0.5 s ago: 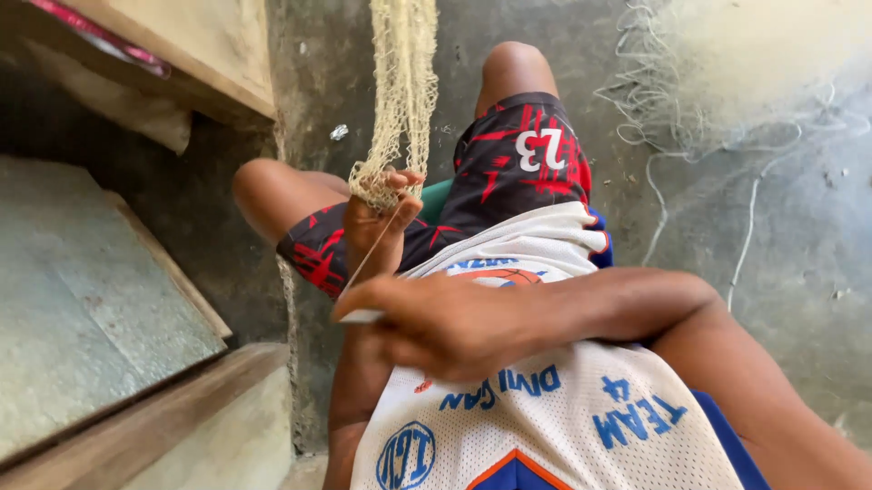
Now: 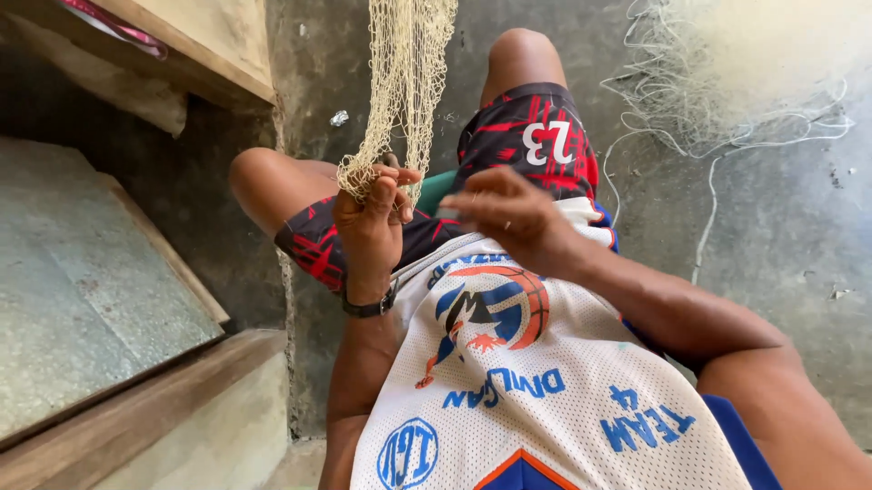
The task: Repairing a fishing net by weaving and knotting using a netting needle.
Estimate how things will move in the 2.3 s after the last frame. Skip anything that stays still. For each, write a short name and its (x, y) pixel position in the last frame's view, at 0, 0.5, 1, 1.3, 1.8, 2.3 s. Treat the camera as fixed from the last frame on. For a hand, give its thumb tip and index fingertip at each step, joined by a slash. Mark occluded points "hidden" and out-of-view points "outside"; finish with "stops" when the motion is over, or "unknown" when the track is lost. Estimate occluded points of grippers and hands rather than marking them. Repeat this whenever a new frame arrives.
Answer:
beige fishing net: (403, 98) (399, 104) (398, 106) (398, 102) (386, 106) (402, 110)
slim grey netting needle: (447, 212) (433, 180) (413, 190) (380, 200) (418, 192) hidden
left hand: (386, 181)/(393, 174) (385, 186)/(392, 178) (374, 189)/(387, 186) (372, 185)/(384, 185) (380, 192)/(393, 191) (404, 187)/(411, 189)
right hand: (466, 224)/(441, 207) (456, 184)/(448, 179) (436, 188)/(433, 187) (411, 194)/(401, 197) (590, 176)/(586, 154) (412, 209)/(400, 208)

